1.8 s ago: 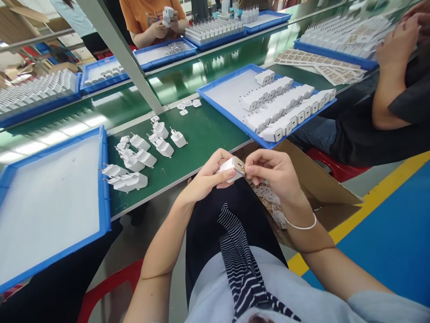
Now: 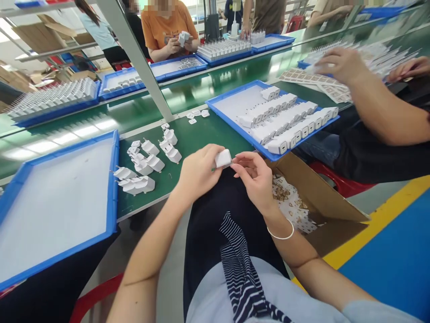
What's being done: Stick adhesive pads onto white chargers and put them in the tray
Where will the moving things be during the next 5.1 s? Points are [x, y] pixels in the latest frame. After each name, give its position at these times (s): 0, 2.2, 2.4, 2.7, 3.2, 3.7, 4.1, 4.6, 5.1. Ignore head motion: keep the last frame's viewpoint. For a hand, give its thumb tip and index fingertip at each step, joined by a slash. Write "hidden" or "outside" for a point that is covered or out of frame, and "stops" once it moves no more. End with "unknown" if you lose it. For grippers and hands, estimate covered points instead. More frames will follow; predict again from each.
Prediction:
white charger: [222, 159] [243, 116] [242, 122] stops
white charger: [173, 153] [173, 153] [173, 153] [183, 157] [198, 164] [218, 173] [231, 168] [239, 164] [233, 170]
tan adhesive pad: hidden hidden hidden hidden hidden [226, 168] [241, 170] hidden hidden
left hand: [220, 162]/[224, 153] [236, 116]/[247, 113] [232, 116]/[243, 117] [178, 156]/[176, 148] [207, 166]/[194, 161] [227, 185]/[218, 171] [234, 178]/[235, 165] [244, 173]/[239, 161] [240, 177]/[233, 170]
right hand: [233, 165]/[236, 159] [269, 211]/[272, 210] [261, 211]/[264, 210] [250, 196]/[251, 196] [213, 177]/[212, 169] [231, 175]/[234, 176] [242, 171]/[244, 175] [250, 168]/[249, 170] [243, 168]/[245, 172]

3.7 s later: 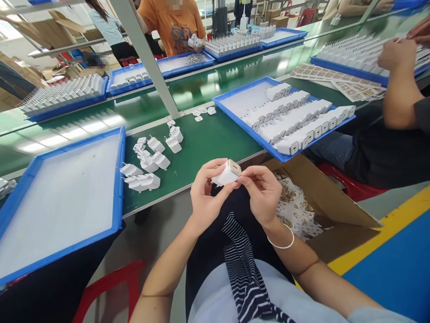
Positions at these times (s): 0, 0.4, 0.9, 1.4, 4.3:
white charger: [227, 173] [239, 169] [246, 166] [240, 172] hidden
white charger: [173, 144] [173, 144] [173, 144] [173, 144] [239, 169]
tan adhesive pad: [235, 168] [250, 170] hidden hidden hidden
left hand: [235, 186]/[227, 171] [242, 178]/[243, 165] [252, 173]/[247, 162] [248, 178]/[241, 170] [233, 162]/[239, 156]
right hand: [240, 176]/[243, 177] [251, 172]/[253, 175] [259, 168]/[258, 170] [251, 169]/[253, 173] unknown

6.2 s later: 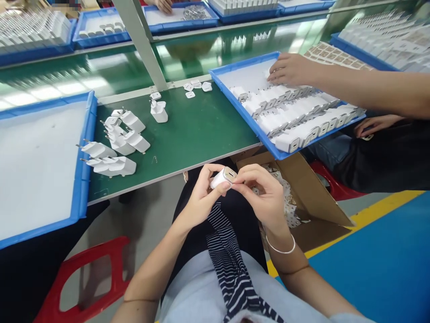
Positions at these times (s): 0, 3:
left hand: [229, 183]/[227, 174] [149, 156]/[155, 149]
right hand: [233, 185]/[234, 186] [255, 195]/[256, 193]

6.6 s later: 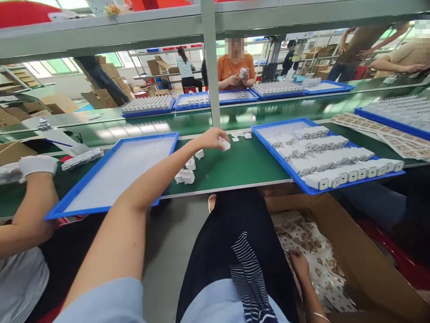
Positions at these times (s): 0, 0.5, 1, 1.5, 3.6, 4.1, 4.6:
white charger: [224, 144] [238, 199] [248, 195] [261, 195] [291, 129] hidden hidden
white charger: [200, 153] [200, 153] [200, 153] [200, 153] [200, 153] [200, 153] [215, 145]
tan adhesive pad: hidden [241, 195] [253, 192] [268, 197] hidden hidden hidden
left hand: [224, 150]/[228, 144] [235, 202]/[236, 198] [250, 199]/[251, 192] [266, 196]/[265, 202] [307, 126]/[303, 125] [274, 120]/[280, 118] [216, 155]/[217, 148]
right hand: [279, 231]/[281, 237] [247, 207]/[247, 201] [258, 200]/[260, 203] [277, 206]/[279, 200] unknown

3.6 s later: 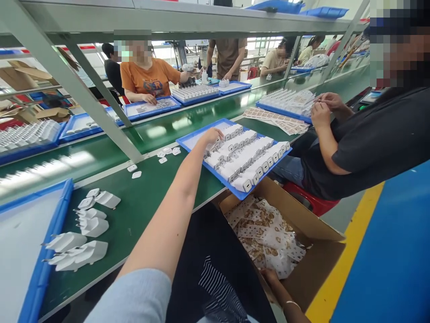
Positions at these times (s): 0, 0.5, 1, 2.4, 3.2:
white charger: [107, 199] [107, 199] [130, 194] [205, 233] [206, 232]
left hand: [227, 135]/[225, 134] [195, 139]/[201, 135] [136, 207]/[136, 196] [214, 239]/[211, 222] [214, 237]/[209, 219]

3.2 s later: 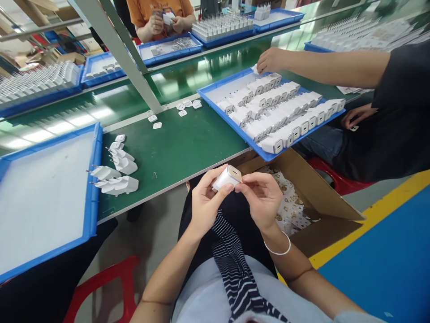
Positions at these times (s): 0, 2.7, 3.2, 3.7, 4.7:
white charger: [227, 179] [239, 88] hidden hidden hidden
white charger: [121, 157] [121, 157] [121, 157] [123, 161] [195, 197]
left hand: [234, 186]/[230, 168] [246, 90]/[248, 85] [242, 90]/[247, 81] [145, 160]/[140, 152] [191, 184]/[207, 184]

